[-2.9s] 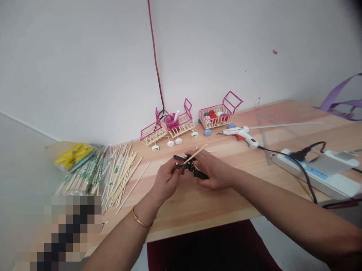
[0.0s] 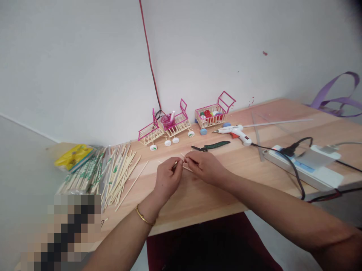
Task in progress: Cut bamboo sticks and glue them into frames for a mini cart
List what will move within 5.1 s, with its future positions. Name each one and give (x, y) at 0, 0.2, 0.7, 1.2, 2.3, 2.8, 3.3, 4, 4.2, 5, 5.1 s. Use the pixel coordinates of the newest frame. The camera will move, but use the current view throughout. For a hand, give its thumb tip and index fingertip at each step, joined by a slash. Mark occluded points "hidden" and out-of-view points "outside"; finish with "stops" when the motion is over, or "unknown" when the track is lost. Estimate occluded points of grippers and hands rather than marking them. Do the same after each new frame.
pair of bamboo sticks: (176, 163) (175, 158) (162, 164) (161, 163) (174, 166) (178, 163) (180, 163) (183, 164) stops
cut bamboo stick: (188, 169) (188, 169) (188, 169) (188, 169) (177, 159) (180, 162) (183, 162) hidden hidden (185, 166) (185, 166)
cut bamboo stick: (189, 162) (189, 162) (189, 162) (189, 162) (180, 161) (182, 162) (185, 163) hidden hidden (187, 167) (187, 166)
short bamboo offcut: hidden (182, 154) (191, 146) (196, 152) stops
left hand: (182, 162)/(184, 165) (179, 158)/(182, 157) (162, 150)/(162, 150) (158, 150)/(160, 149) (172, 154)/(175, 149) (183, 165)/(187, 160) (185, 166)/(188, 157) (184, 168)/(185, 158) (184, 169)/(187, 159) (187, 169)/(189, 171) (186, 169)/(187, 167)
right hand: (187, 160)/(186, 165) (190, 157)/(184, 158) (197, 150)/(192, 146) (194, 154)/(192, 155) (188, 172)/(185, 171) (181, 175)/(182, 174) (182, 173)/(177, 172) (183, 173)/(181, 173) stops

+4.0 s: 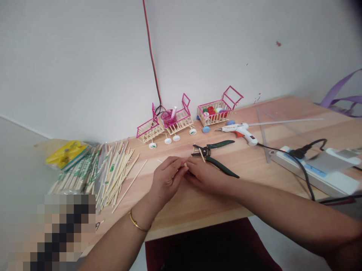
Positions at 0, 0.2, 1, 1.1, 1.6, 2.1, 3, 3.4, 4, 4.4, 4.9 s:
pair of bamboo sticks: (185, 165) (185, 166) (186, 168) (184, 168) (205, 143) (186, 165) (180, 169) (185, 165) (166, 163) (159, 164) (171, 176)
cut bamboo stick: hidden hidden (187, 168) (187, 167) (207, 142) (188, 164) (184, 169) (180, 173) stops
cut bamboo stick: hidden hidden (189, 168) (189, 167) (208, 143) (190, 164) (186, 167) (185, 172) (186, 172) (186, 171) (183, 163)
short bamboo stick: (161, 160) (161, 160) (161, 160) (161, 160) (169, 164) (176, 148) stops
left hand: (187, 170)/(187, 160) (187, 171)/(190, 160) (189, 171)/(191, 173) (188, 171)/(189, 169) (166, 164)/(167, 167) (185, 163)/(186, 160) (183, 164)/(181, 165) (179, 162)/(174, 155) (170, 154)/(166, 160) (162, 155)/(162, 159) (174, 166)/(171, 159)
right hand: (184, 174)/(181, 174) (183, 174)/(182, 174) (185, 175)/(183, 176) (185, 173)/(183, 175) (196, 150)/(195, 153) (185, 177)/(188, 181) (186, 177)/(184, 173) (187, 175)/(185, 169) (184, 174)/(184, 173) (193, 159)/(192, 161) (186, 185)/(181, 180)

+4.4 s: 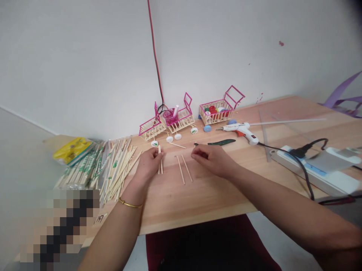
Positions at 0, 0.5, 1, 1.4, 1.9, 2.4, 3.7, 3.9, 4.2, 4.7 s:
pair of bamboo sticks: (161, 160) (173, 171) (178, 173) (186, 175) stops
cut bamboo stick: (187, 168) (184, 160) (184, 161) (191, 172) stops
short bamboo stick: (178, 145) (178, 145) (178, 145) (178, 145) (178, 145) (182, 146) (181, 151) (189, 155) (195, 157) (195, 158)
short bamboo offcut: (202, 151) (202, 151) (202, 151) (205, 157) (202, 153) (197, 144) (183, 151) (192, 154) (197, 156) (197, 157)
left hand: (164, 153)/(164, 156) (175, 163)/(173, 156) (177, 171)/(184, 164) (174, 159)/(177, 156) (172, 152)/(174, 153) (177, 147)/(177, 149) (188, 155)/(188, 158) (194, 161)/(193, 163) (197, 164)/(196, 169) (194, 166)/(194, 170)
right hand: (193, 156)/(193, 158) (187, 182)/(182, 177) (187, 182)/(182, 179) (201, 145)/(201, 148) (203, 159)/(207, 161) (200, 151)/(202, 153) (193, 161)/(190, 165) (193, 157)/(190, 152) (194, 162)/(194, 162) (193, 163)/(197, 165)

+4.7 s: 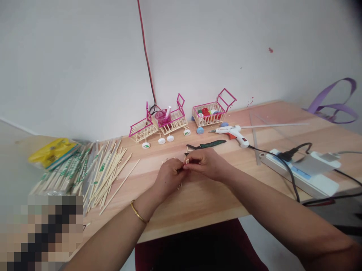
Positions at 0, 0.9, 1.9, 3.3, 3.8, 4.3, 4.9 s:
short bamboo stick: (186, 161) (186, 162) (184, 164) (187, 164) (187, 156) (186, 170) (176, 161)
short bamboo offcut: (188, 161) (188, 162) (186, 164) (190, 163) (190, 156) (188, 168) (179, 161)
left hand: (186, 169)/(186, 174) (185, 170)/(187, 172) (184, 171)/(182, 175) (186, 169)/(188, 168) (188, 167)/(190, 170) (192, 168)/(195, 166) (180, 158)/(183, 158)
right hand: (184, 167)/(188, 168) (184, 168)/(188, 168) (183, 170)/(187, 171) (183, 170)/(187, 172) (183, 163)/(187, 166) (184, 160)/(190, 165) (181, 174)/(178, 158)

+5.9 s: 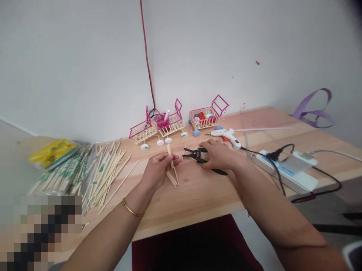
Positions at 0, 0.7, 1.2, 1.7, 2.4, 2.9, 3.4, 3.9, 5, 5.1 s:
green-handled pruning shears: (200, 155) (193, 152) (189, 158) (188, 158) (188, 158) (187, 158) stops
short bamboo offcut: (171, 156) (181, 155) (183, 156) hidden hidden hidden (170, 153) hidden (170, 162) (170, 162)
left hand: (175, 155)/(175, 156) (179, 160)/(182, 160) (180, 162)/(184, 162) (178, 162)/(183, 164) (178, 162)/(182, 163) (177, 162)/(181, 164) (166, 153)/(171, 152) (182, 164)/(180, 156) (178, 161)/(177, 165) (178, 161)/(178, 164)
right hand: (204, 165)/(200, 147) (194, 162)/(183, 143) (193, 166)/(180, 149) (194, 166)/(180, 149) (194, 167)/(180, 149) (191, 166)/(180, 152) (189, 167)/(178, 147) (186, 172)/(175, 152) (189, 169)/(177, 151) (189, 169)/(176, 151)

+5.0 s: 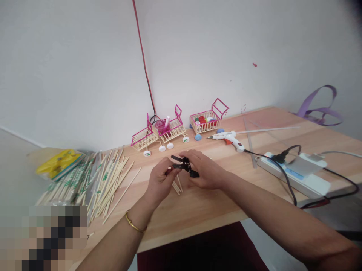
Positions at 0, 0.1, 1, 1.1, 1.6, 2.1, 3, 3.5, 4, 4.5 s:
right hand: (192, 175)/(178, 157) (192, 175)/(178, 157) (192, 175)/(179, 157) (192, 175)/(180, 158) (192, 175)/(179, 158) (192, 175)/(181, 160) (191, 174)/(180, 160) (192, 175)/(180, 161) (192, 175)/(179, 159) (192, 176)/(182, 165)

